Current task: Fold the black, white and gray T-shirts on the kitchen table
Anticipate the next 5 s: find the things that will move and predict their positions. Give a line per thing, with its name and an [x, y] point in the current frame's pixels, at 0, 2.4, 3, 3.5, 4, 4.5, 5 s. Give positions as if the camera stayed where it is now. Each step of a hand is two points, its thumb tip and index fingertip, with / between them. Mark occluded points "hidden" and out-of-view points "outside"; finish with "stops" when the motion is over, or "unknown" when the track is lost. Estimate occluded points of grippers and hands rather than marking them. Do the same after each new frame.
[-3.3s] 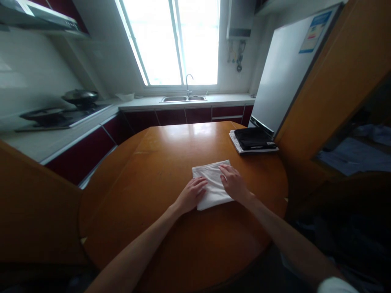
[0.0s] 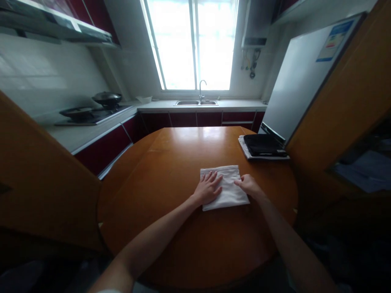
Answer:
small white T-shirt: [226, 188] [263, 140] [262, 141] stops
right hand: [233, 182]/[236, 185] [270, 132]/[269, 132] [272, 142]/[271, 136] [274, 146]/[275, 140] [268, 139]/[271, 137] [261, 134]/[265, 134] [245, 138]/[248, 134]

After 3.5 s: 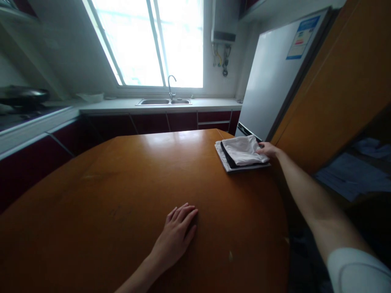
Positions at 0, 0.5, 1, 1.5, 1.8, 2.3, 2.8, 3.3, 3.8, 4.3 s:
small white T-shirt: [244, 151] [244, 151] [245, 152] [245, 152] [245, 152] [245, 152] [245, 152] [245, 152] [236, 162] [178, 230]
left hand: [193, 224]/[199, 211] [193, 225]/[199, 211] [193, 225]/[199, 211] [193, 225]/[199, 211] [193, 222]/[198, 210] [172, 210]/[173, 194] [181, 218]/[181, 202] [180, 217]/[181, 201] [170, 205]/[173, 195] [174, 214]/[177, 205]
right hand: [255, 152]/[256, 145] [248, 145]/[252, 142] [241, 139]/[244, 138] [224, 146]/[227, 140] [214, 158]/[214, 149] [190, 199]/[191, 185] [184, 210]/[187, 193] [207, 178]/[205, 173] [219, 169]/[218, 171] [210, 186]/[207, 187]

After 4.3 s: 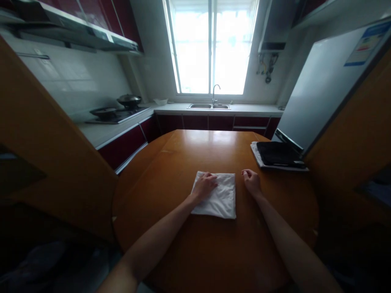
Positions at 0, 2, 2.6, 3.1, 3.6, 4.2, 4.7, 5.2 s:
small white T-shirt: [217, 195] hidden [172, 149] [165, 150] stops
black T-shirt with yellow and white print: [279, 153] [279, 153] [279, 153] [286, 151] [277, 162] [218, 186] [213, 200] [179, 109]
right hand: [245, 171]/[241, 172] [242, 175]/[240, 176] [250, 170]/[247, 167] [267, 165]/[267, 162] [240, 172]/[238, 169] [234, 183]/[232, 179] [230, 203]/[231, 200] [247, 171]/[245, 170]

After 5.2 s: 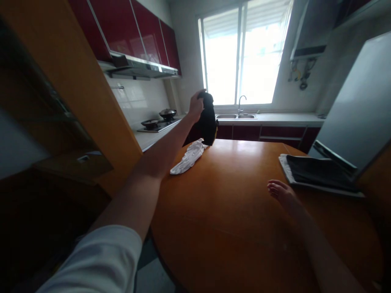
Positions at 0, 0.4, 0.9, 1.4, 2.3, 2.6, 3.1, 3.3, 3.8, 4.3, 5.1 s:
black T-shirt with yellow and white print: [207, 120] [199, 144] [202, 153] [202, 153] [202, 153] [202, 153] [202, 153] [202, 153] [202, 153] [202, 153] hidden
plain black T-shirt: [319, 173] [319, 173] [317, 169] [313, 177] [225, 222] [229, 206] [212, 200] [209, 142] [209, 143] [211, 132] [201, 155]
left hand: [203, 99]/[206, 92] [186, 160]/[189, 157] [210, 179]/[211, 178] [212, 177]/[214, 177] [224, 202]/[225, 200] [212, 170]/[217, 169] [208, 166]/[207, 166] [199, 115]/[200, 115] [202, 116]/[203, 122] [192, 93]/[197, 89] [182, 167]/[184, 166]
right hand: [272, 184]/[270, 183] [266, 187]/[264, 186] [297, 179]/[295, 174] [282, 174]/[279, 175] [264, 187]/[260, 185] [265, 187]/[261, 186] [264, 189]/[261, 188] stops

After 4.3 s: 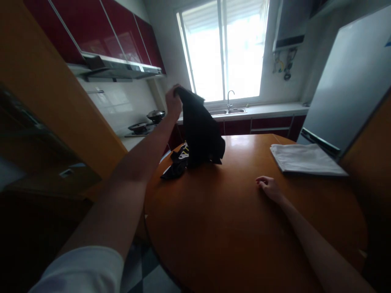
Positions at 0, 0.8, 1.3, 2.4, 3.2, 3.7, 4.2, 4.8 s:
plain black T-shirt: [201, 130] [193, 155] stops
large white T-shirt: [305, 160] [305, 160] [305, 160] [238, 188] [233, 221] [237, 219] [241, 222] hidden
left hand: [176, 91]/[182, 87] [176, 169]/[178, 168] [198, 167]/[197, 164] [213, 171]/[215, 168] [193, 177]/[197, 175] [212, 187]/[214, 188] [233, 205]/[236, 201] unknown
right hand: [259, 182]/[255, 181] [258, 181]/[254, 182] [259, 180]/[254, 179] [247, 187]/[241, 183] [238, 210]/[233, 207] [248, 192]/[247, 197] [240, 192]/[236, 191] [266, 176]/[263, 173]

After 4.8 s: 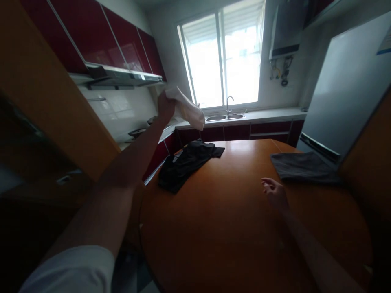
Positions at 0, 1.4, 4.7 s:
gray T-shirt: [303, 168] [289, 170] [193, 158]
right hand: [264, 183]/[261, 180] [268, 179]/[268, 181] [275, 181]/[271, 182]

